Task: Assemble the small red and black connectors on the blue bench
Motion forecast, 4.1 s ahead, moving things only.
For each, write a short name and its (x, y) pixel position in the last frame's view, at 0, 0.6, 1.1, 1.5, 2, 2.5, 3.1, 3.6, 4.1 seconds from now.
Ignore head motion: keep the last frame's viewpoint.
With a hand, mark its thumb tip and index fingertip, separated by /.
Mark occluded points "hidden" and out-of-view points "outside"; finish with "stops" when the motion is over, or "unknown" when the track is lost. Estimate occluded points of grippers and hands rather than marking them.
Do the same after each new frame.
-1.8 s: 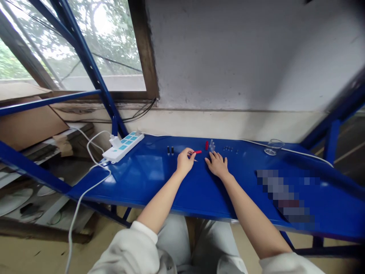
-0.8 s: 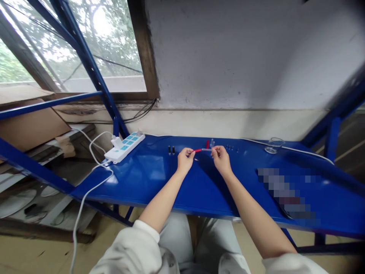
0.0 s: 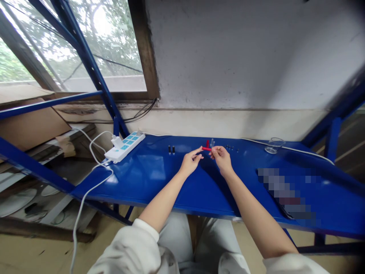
red connector sleeve: (206, 149) (205, 153) (205, 150) (184, 146) (178, 150) stops
left hand: (202, 155)/(203, 148) (202, 153)/(201, 152) (201, 147)/(201, 147) (183, 143)/(183, 144) (176, 145)/(178, 147) (176, 145)/(178, 147) (185, 144)/(188, 142) (207, 151)/(209, 140) (207, 148)/(208, 148)
right hand: (212, 149)/(213, 150) (211, 155)/(207, 148) (207, 159)/(205, 148) (207, 159)/(206, 147) (207, 158)/(206, 148) (208, 158)/(206, 148) (215, 156)/(213, 151) (217, 156)/(213, 153) (212, 155)/(211, 151)

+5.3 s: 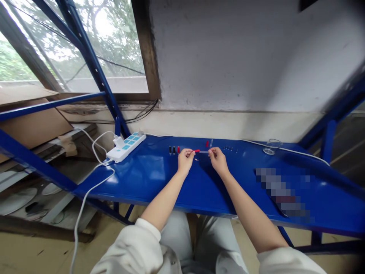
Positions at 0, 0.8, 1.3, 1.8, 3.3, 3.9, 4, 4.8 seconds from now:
red connector sleeve: (197, 151) (203, 154) (187, 146) (183, 149) stops
red connector sleeve: (207, 144) (207, 144) (207, 144) (207, 144) (207, 144) (205, 143) (203, 143) (200, 155)
translucent connector insert: (212, 142) (212, 142) (212, 142) (212, 142) (212, 142) (206, 140) (205, 141) (204, 146)
left hand: (194, 152)/(192, 151) (201, 156)/(200, 155) (188, 144)/(188, 144) (183, 146)/(183, 147) (197, 150)/(200, 151) (199, 154)/(201, 156) (199, 154)/(201, 152) (198, 156)/(200, 155)
right hand: (210, 151)/(209, 152) (208, 151)/(206, 151) (208, 155)/(205, 151) (207, 155)/(204, 151) (214, 153)/(214, 150) (205, 146)/(206, 148) (203, 147)/(205, 148) (203, 157)/(203, 158)

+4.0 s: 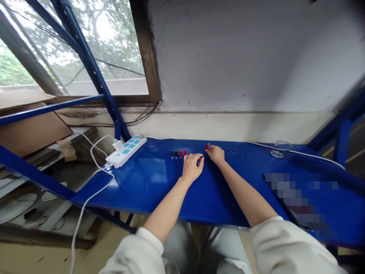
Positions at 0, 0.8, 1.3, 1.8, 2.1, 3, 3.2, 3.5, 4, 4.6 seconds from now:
red connector sleeve: (207, 147) (204, 160) (201, 154) (201, 154) (201, 154) (207, 158) (207, 157) (205, 151) (191, 153) (191, 154)
translucent connector insert: (209, 145) (208, 150) (207, 154) (206, 154) (206, 154) hidden hidden hidden hidden hidden
left hand: (203, 159)/(204, 156) (202, 161)/(203, 159) (196, 154)/(196, 154) (196, 154)/(195, 153) (197, 154)/(195, 154) (205, 160)/(206, 155) (204, 160)/(206, 157) (202, 148)/(204, 149) (191, 149)/(191, 152) (194, 146)/(195, 144)
right hand: (207, 150)/(208, 152) (207, 161)/(207, 162) (209, 159)/(208, 158) (207, 159)/(205, 159) (206, 159)/(204, 159) (209, 159)/(207, 153) (209, 160)/(207, 152) (207, 160)/(206, 151) stops

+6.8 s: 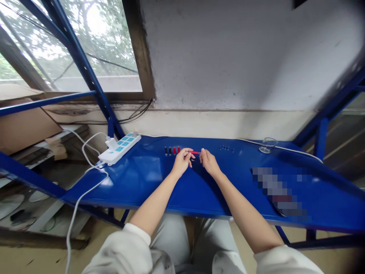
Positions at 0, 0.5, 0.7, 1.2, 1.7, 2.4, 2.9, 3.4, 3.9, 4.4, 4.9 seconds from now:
red connector sleeve: (179, 150) (179, 150) (179, 150) (179, 150) (179, 150) (179, 150) (179, 150) (179, 150) (179, 150) (180, 150) (193, 152)
red connector sleeve: (195, 153) (194, 152) (192, 152) (184, 149) (190, 157) (197, 149) (203, 141) stops
translucent connector insert: hidden hidden (196, 153) (193, 150) (192, 151) hidden hidden hidden (206, 141) stops
left hand: (192, 153)/(193, 151) (191, 152)/(191, 153) (188, 150)/(189, 155) (181, 147)/(182, 149) (191, 152)/(191, 154) (191, 154)/(193, 154) (193, 160)/(196, 161) (192, 159)/(195, 158) (182, 155)/(177, 143) (180, 151)/(182, 148) (191, 151)/(192, 150)
right hand: (203, 150)/(201, 159) (201, 150)/(201, 157) (199, 152)/(200, 154) (199, 152)/(199, 154) (193, 157)/(193, 159) (196, 152)/(199, 154) (203, 145)/(205, 145) (205, 146)/(205, 146) (205, 150)/(207, 147) (195, 159)/(195, 160) (200, 150)/(200, 159)

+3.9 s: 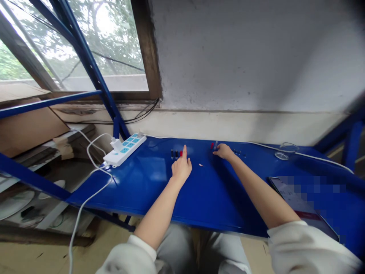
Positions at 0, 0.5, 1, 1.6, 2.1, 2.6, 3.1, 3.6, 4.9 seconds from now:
red connector sleeve: (187, 154) (188, 154) (203, 158) (203, 161) (203, 163) (203, 164) (213, 150) stops
translucent connector insert: hidden hidden hidden hidden (202, 156) hidden hidden hidden (216, 150)
left hand: (189, 159)/(184, 146) (187, 155)/(189, 151) (200, 157)/(201, 155) (198, 155)/(198, 156) (198, 155)/(198, 159) (201, 158)/(200, 162) (201, 164)/(204, 165) (202, 165)/(204, 167) (187, 159)/(181, 147)
right hand: (213, 153)/(216, 151) (204, 164)/(204, 165) (211, 155)/(209, 164) (208, 157)/(206, 163) (207, 157)/(206, 162) (199, 166)/(202, 169) (214, 152)/(216, 154) (212, 151)/(214, 152) (214, 156)/(218, 155)

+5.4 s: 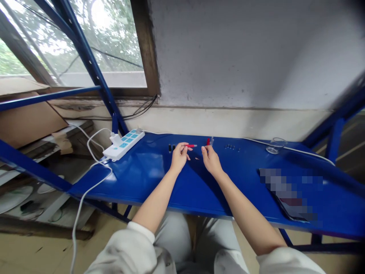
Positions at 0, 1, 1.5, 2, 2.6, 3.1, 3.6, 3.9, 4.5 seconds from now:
red connector sleeve: (190, 146) (197, 151) (195, 151) (193, 155) (199, 153) (208, 145) stops
translucent connector insert: (195, 145) (198, 146) (199, 146) (196, 149) hidden hidden hidden hidden (212, 147)
left hand: (187, 147)/(188, 145) (193, 147)/(194, 154) (192, 147)/(193, 153) (194, 149)/(194, 155) (193, 151)/(195, 151) (195, 156)/(198, 156) (197, 156)/(200, 156) (197, 157)/(199, 157) (186, 151)/(184, 141)
right hand: (203, 148)/(202, 151) (204, 149)/(202, 157) (207, 148)/(203, 150) (196, 156)/(195, 156) (199, 156)/(201, 158) (208, 149)/(210, 151) (208, 148)/(209, 150) (208, 148)/(211, 150) (209, 149)/(213, 151)

